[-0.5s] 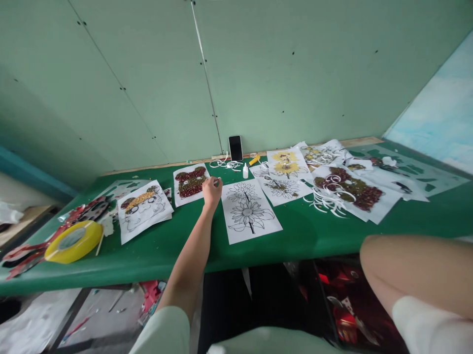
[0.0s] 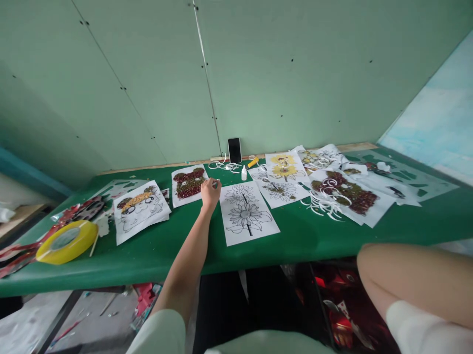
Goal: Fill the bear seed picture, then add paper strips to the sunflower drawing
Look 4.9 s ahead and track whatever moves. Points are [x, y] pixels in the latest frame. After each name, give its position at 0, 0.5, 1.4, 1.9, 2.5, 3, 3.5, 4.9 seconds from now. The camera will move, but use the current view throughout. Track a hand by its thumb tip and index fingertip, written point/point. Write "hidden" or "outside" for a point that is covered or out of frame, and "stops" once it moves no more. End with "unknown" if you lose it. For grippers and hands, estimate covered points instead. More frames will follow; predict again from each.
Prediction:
thin white tape roll: [215, 184] [206, 183] stops
left hand: [219, 181]/[218, 185] [208, 183]/[210, 185] [244, 187]/[241, 187] [243, 189]/[237, 185] [230, 181]/[228, 181] [229, 183]/[229, 184] [228, 184]/[230, 187] [228, 185]/[226, 183]

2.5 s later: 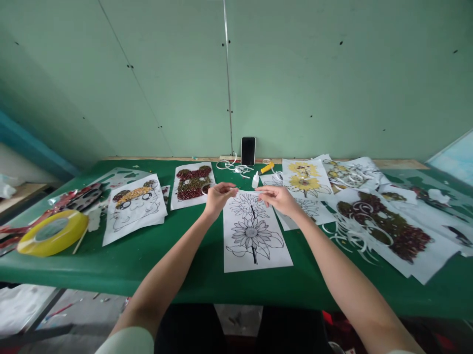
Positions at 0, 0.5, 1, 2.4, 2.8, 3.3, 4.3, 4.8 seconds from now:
left hand: [239, 190]/[235, 188] [236, 191]/[236, 191] [236, 192]/[237, 194] [235, 193]/[234, 190] [233, 195]/[234, 198] [233, 196]/[233, 198] [234, 203]/[234, 204] [233, 203]/[234, 204]

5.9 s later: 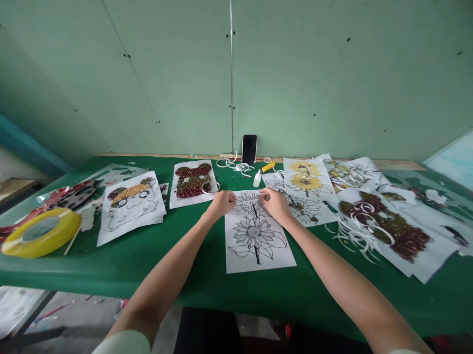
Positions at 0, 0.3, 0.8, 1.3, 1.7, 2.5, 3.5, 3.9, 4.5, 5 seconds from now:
left hand: [234, 202]/[236, 202] [234, 203]/[236, 202] [233, 203]/[236, 203] [234, 203]/[236, 203] [234, 203]/[236, 203] [239, 207]/[240, 198] [256, 210]/[262, 205] [256, 211]/[262, 210] stops
right hand: [259, 197]/[258, 194] [259, 197]/[259, 194] [259, 198]/[258, 197] [265, 192]/[262, 194] [266, 193]/[267, 199] [263, 197]/[262, 200] [262, 198]/[261, 201] [260, 199]/[259, 202] [256, 202]/[256, 204] [253, 202]/[254, 205]

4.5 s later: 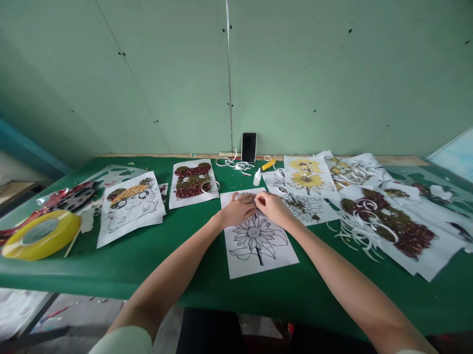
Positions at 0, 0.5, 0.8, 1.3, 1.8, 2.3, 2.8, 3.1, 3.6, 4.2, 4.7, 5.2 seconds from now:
short white paper strip: [253, 198] [253, 197] [253, 197] [252, 200] [251, 204] [249, 208] [244, 196] [250, 191] [249, 190] [248, 196] stops
left hand: [256, 210]/[260, 210] [256, 210]/[260, 208] [251, 207]/[259, 204] [253, 209]/[257, 205] [253, 210]/[255, 209] [251, 211]/[256, 203] [235, 178]/[250, 196] [241, 193]/[242, 193] [236, 193]/[234, 195] [235, 201]/[235, 201] stops
right hand: [256, 201]/[256, 203] [253, 201]/[255, 204] [261, 193]/[263, 198] [257, 198]/[258, 202] [251, 202]/[253, 206] [259, 205]/[262, 211] [263, 191]/[264, 194] [264, 189]/[266, 194] [263, 189]/[264, 194] [263, 191]/[266, 196] stops

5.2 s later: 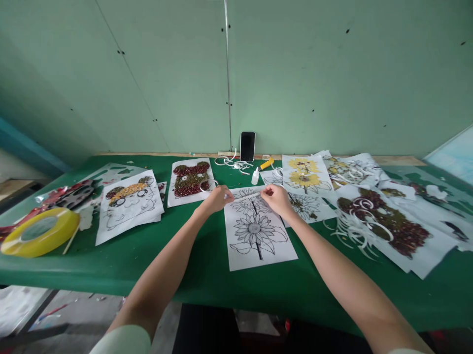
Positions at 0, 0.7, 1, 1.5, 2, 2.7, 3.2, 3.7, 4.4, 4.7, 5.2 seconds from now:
black-and-white sunflower drawing sheet: [256, 223] [256, 223] [256, 223] [256, 223] [256, 223] [256, 223] [255, 226] [256, 226] [255, 215] [258, 212] [262, 212]
short white paper strip: [248, 196] [247, 197] [248, 197] [248, 198] [248, 198] [252, 196] [250, 199] [249, 198] [248, 186] [251, 183] [254, 185]
left hand: [233, 198]/[233, 201] [233, 200]/[233, 203] [233, 201]/[233, 199] [234, 201]/[233, 200] [233, 200]/[236, 198] [230, 198]/[245, 201] [232, 199]/[239, 205] [227, 194]/[235, 192] [229, 188]/[228, 181] [236, 188]/[226, 180] [241, 191]/[236, 187]
right hand: [261, 192]/[263, 196] [260, 194]/[263, 197] [262, 190]/[265, 197] [260, 193]/[264, 197] [259, 194]/[263, 198] [265, 185]/[268, 195] [257, 200]/[268, 211] [268, 192]/[266, 192] [267, 184]/[269, 185] [272, 179]/[273, 182] [275, 179]/[276, 179]

